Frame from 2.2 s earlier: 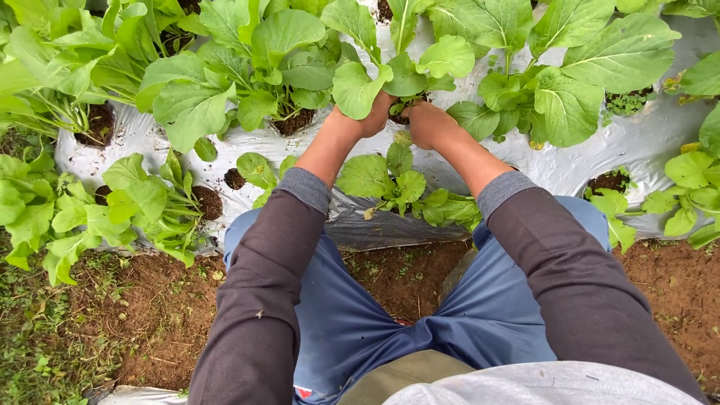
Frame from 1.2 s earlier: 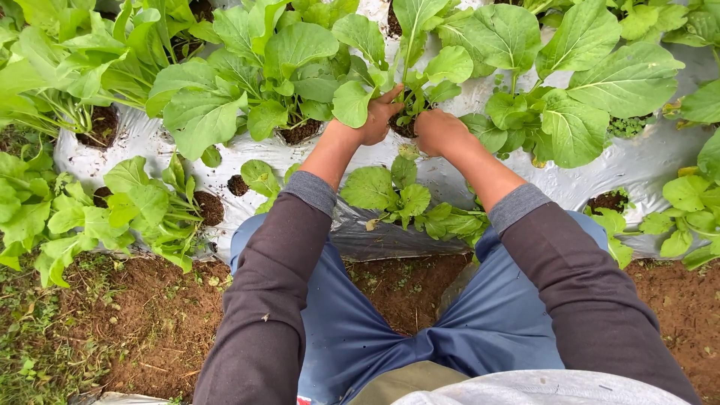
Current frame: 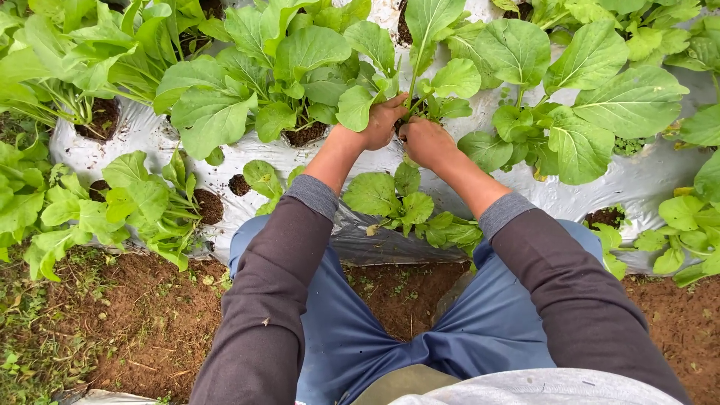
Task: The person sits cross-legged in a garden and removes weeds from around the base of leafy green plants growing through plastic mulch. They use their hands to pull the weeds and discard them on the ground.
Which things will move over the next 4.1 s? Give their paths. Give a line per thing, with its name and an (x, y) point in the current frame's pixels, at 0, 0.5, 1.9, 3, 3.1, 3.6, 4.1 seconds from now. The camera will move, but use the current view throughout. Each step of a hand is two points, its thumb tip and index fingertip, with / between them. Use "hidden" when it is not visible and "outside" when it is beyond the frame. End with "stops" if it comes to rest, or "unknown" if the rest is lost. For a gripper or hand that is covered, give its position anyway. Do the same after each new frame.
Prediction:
right hand: (410, 144)/(408, 138) (425, 126)/(425, 122) (417, 128)/(416, 131) (420, 121)/(422, 118) (421, 118)/(423, 115) (421, 117)/(424, 116) (420, 115)/(423, 110)

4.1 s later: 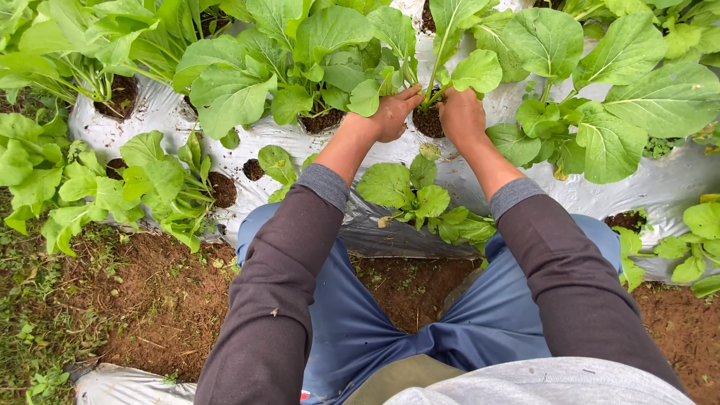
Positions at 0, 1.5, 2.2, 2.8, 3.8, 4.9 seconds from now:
left hand: (399, 127)/(422, 97) (410, 108)/(433, 91) (395, 127)/(416, 116) (368, 168)/(371, 164) (320, 246)/(330, 195) (424, 244)/(407, 230)
right hand: (443, 105)/(447, 99) (429, 128)/(427, 128) (430, 132)/(425, 131) (419, 275)/(415, 277) (412, 272)/(407, 270) (622, 263)/(619, 241)

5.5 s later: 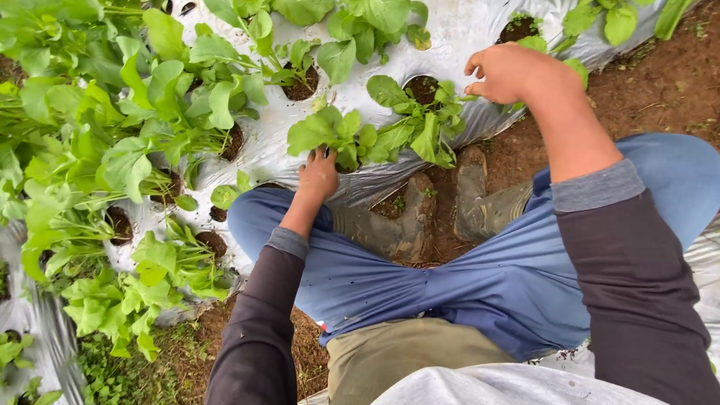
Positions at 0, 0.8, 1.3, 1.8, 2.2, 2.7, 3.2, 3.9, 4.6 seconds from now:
small yellowed leaf: (319, 104) (319, 104) hidden hidden hidden (397, 129) (435, 205) hidden hidden
left hand: (329, 174)/(329, 153) (331, 193)/(329, 195) (334, 118)/(333, 115) (334, 110)/(328, 115) (333, 106)/(329, 109) (388, 124)/(393, 122) (420, 191)/(434, 170) (424, 170)/(430, 160) (436, 137)/(454, 108)
right hand: (472, 91)/(470, 74) (466, 103)/(460, 80) (446, 106)/(445, 83) (467, 117)/(464, 89) (481, 115)/(478, 93) (486, 107)/(484, 90) (468, 91)/(466, 84) (472, 120)/(470, 114) (457, 127)/(457, 115)

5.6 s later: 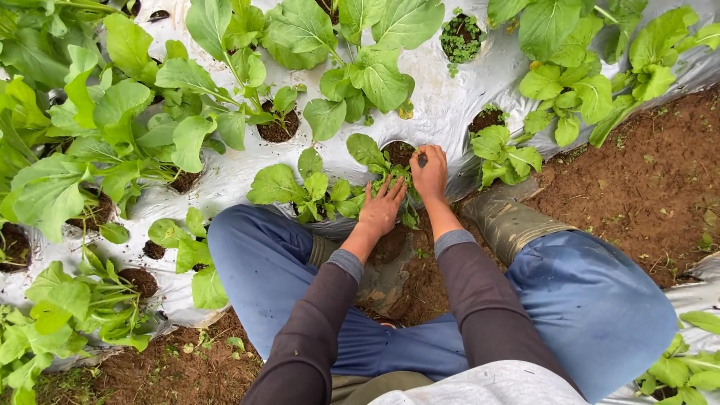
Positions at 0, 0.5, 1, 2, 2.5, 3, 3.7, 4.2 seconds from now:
left hand: (388, 213)/(404, 185) (387, 216)/(404, 189) (386, 216)/(404, 188) (382, 206)/(378, 194) (365, 211)/(364, 168) (360, 202)/(375, 188) (371, 224)/(383, 194) (416, 240)/(424, 201)
right hand: (415, 154)/(416, 153) (396, 152)/(407, 149) (425, 161)/(428, 159) (406, 180)/(400, 163) (398, 189)/(386, 175) (386, 156)/(389, 145) (390, 167)/(387, 162) (394, 183)/(390, 182)

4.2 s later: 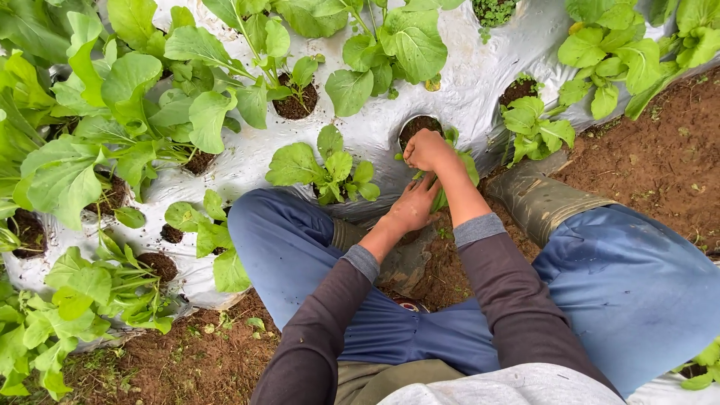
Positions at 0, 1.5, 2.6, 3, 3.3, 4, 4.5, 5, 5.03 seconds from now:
small green weed sprig: hidden (419, 128) (420, 121) (410, 141) (410, 141) (410, 141) (413, 132) (408, 135) (408, 134)
left hand: (434, 215)/(443, 174) (388, 189)/(411, 162) (375, 174)/(395, 150) (375, 176)/(395, 151) stops
right hand: (412, 154)/(408, 154) (428, 158)/(424, 148) (433, 139)/(430, 136) (435, 153)/(431, 149) (435, 149)/(432, 149) (431, 150)/(427, 150) (433, 137)/(430, 132) (420, 151)/(419, 142) (420, 149)/(419, 140)

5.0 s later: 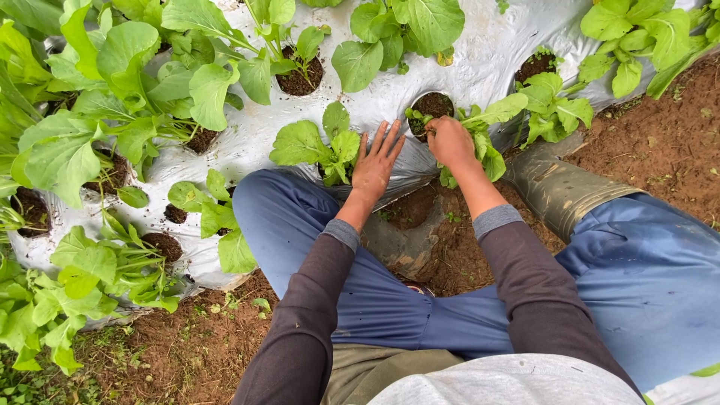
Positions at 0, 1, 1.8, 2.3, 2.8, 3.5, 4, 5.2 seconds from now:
left hand: (378, 163)/(404, 135) (378, 163)/(404, 134) (379, 162)/(404, 134) (378, 162)/(403, 135) (381, 162)/(406, 135) (384, 166)/(407, 139) (379, 168)/(403, 138) (414, 151)/(441, 125)
right hand: (430, 133)/(430, 123) (425, 124)/(424, 114) (427, 122)/(426, 114) (419, 128)/(418, 120) (433, 172)/(432, 166) (438, 128)/(432, 122) (497, 89)/(508, 100) (430, 175)/(425, 163)

